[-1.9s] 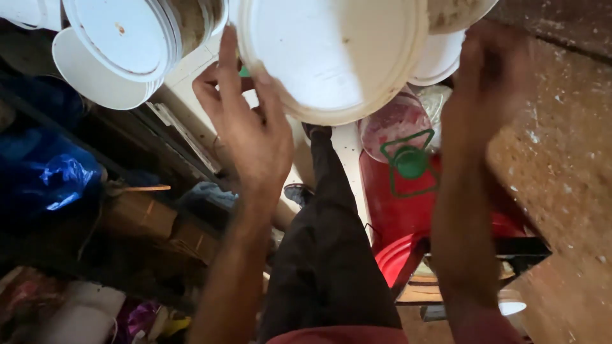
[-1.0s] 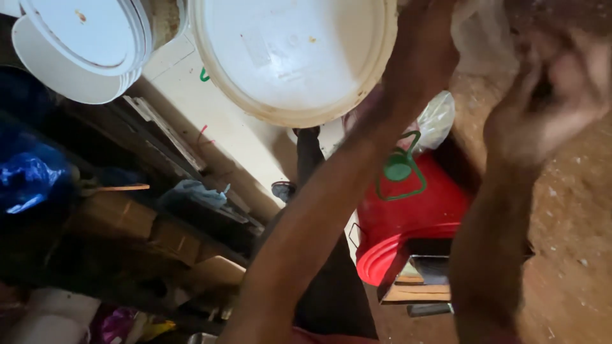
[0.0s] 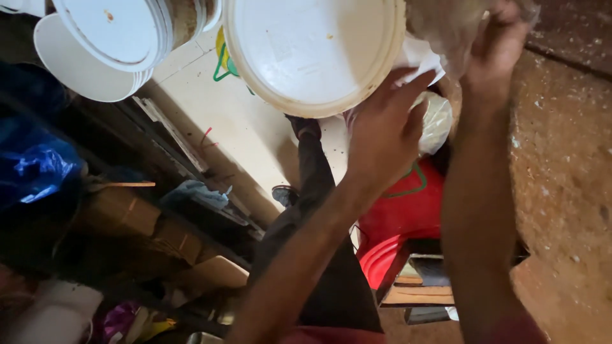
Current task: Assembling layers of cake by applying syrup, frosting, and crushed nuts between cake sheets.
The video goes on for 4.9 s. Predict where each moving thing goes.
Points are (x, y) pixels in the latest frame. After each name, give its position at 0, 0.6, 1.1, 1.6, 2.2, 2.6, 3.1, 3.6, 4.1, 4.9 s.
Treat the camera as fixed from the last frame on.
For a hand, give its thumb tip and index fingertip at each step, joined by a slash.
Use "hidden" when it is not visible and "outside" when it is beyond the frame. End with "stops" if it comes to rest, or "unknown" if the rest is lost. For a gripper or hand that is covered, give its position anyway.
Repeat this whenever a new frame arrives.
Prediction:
clear plastic bag of nuts: (459, 29) (415, 14) (415, 14) hidden hidden hidden hidden hidden hidden hidden
handful of crushed nuts: hidden (430, 224) outside outside outside outside outside outside outside outside
left hand: (421, 106)/(432, 70) (313, 271)/(317, 239) outside outside outside outside outside outside outside outside
right hand: (507, 1)/outside (465, 223)/(451, 224) outside outside outside outside outside outside outside outside

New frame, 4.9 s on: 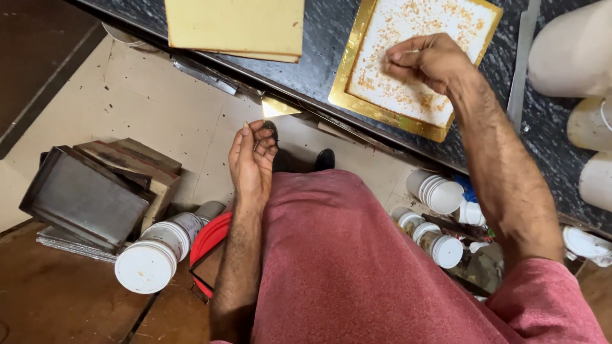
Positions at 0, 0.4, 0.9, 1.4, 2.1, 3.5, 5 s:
handful of crushed nuts: (392, 59) outside outside (465, 4) (475, 73) (476, 21) hidden
left hand: (245, 129)/(259, 124) (232, 134)/(246, 127) (291, 116)/(297, 107) (404, 43)/outside (405, 72)/(385, 14) (339, 75)/(320, 41) (460, 246)/(470, 243)
right hand: (398, 53)/(391, 53) outside outside outside (481, 69)/(479, 68) (486, 22)/(483, 14) (414, 322)/(413, 320)

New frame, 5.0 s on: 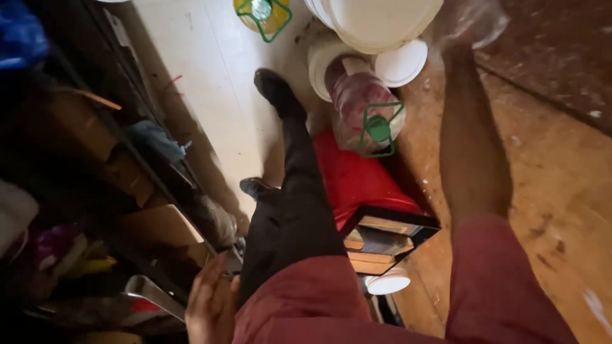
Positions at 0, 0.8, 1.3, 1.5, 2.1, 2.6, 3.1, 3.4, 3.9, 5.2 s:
clear plastic bag of nuts: (471, 23) (454, 72) (360, 288) hidden hidden hidden hidden hidden hidden hidden
handful of crushed nuts: hidden (464, 93) (338, 214) (286, 266) outside outside outside outside outside outside
left hand: (234, 285)/(220, 264) (252, 313)/(238, 293) outside outside outside outside outside outside outside outside
right hand: (426, 64)/(423, 68) (473, 71)/(467, 82) (243, 287)/(260, 300) outside outside outside outside outside outside outside

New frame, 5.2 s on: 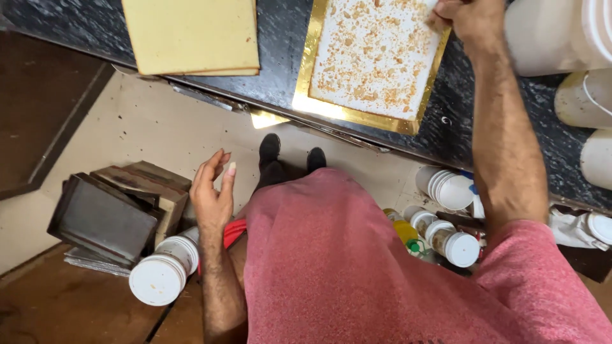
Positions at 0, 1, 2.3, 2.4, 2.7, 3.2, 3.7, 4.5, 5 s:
square yellow sponge cake sheet: (192, 29) (192, 29) (224, 2) (304, 39) (415, 42) (395, 28) (386, 31) (377, 29) (381, 35)
handful of crushed nuts: (435, 17) (388, 34) (388, 34) (388, 34) hidden hidden hidden hidden hidden
left hand: (230, 168)/(221, 150) (192, 89)/(179, 72) (185, 8)/outside (253, 41)/(252, 16) (355, 44)/(352, 16) (344, 34)/(328, 6) (337, 47)/outside (340, 15)/outside (405, 33)/outside
right hand: outside/(438, 2) (386, 50)/(371, 31) (266, 9)/outside (339, 49)/(351, 17) (429, 65)/(446, 33) (410, 44)/(429, 12) (396, 47)/(425, 19) (373, 24)/outside (482, 76)/(488, 60)

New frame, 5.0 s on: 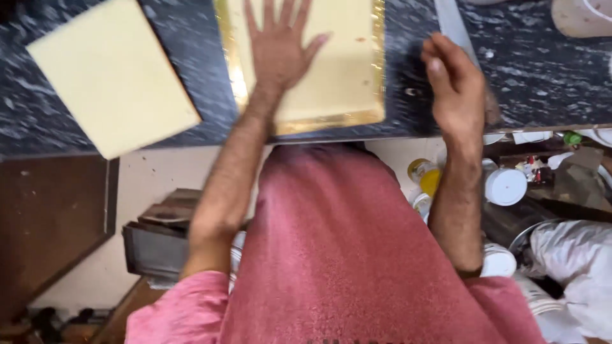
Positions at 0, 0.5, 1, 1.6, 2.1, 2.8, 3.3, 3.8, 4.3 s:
small white syrup bucket: (601, 8) (601, 8) (601, 8) outside (564, 55) (569, 59) (579, 35) (534, 37) (534, 37)
clear plastic cup: hidden hidden hidden outside outside (529, 65) (547, 39) (579, 43) (348, 86)
right hand: (423, 58)/(427, 33) (481, 106)/(476, 89) (534, 80)/(548, 65) outside outside (542, 59)/(539, 43) (599, 49)/(601, 21) (611, 60)/outside (338, 99)/(329, 78)

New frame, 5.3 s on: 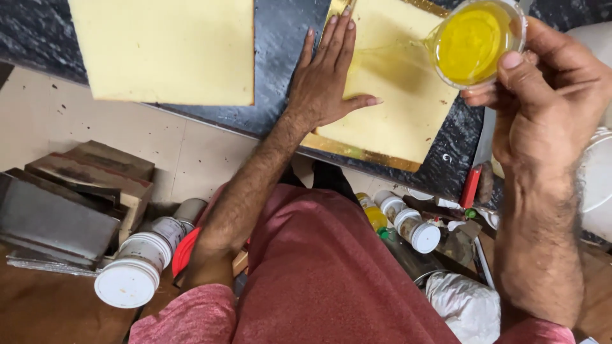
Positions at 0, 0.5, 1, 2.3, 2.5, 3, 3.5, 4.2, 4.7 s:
clear plastic cup: (475, 43) (484, 1) (540, 46) (517, 50) (540, 63) (485, 58) (528, 78) (470, 76) (523, 99)
left hand: (377, 102)/(349, 24) (394, 61)/outside (440, 95)/(407, 15) (422, 87)/(387, 19) (451, 148)/(455, 59) (395, 98)/(358, 23) (440, 146)/(440, 65) (389, 115)/(348, 41) (420, 189)/(431, 113)
right hand: (509, 53)/(510, 26) outside (596, 43)/(587, 40) (569, 51)/(559, 47) (590, 60)/(587, 56) (539, 60)/(528, 61) (580, 85)/(579, 79) (520, 83)/(519, 88) (559, 123)/(569, 107)

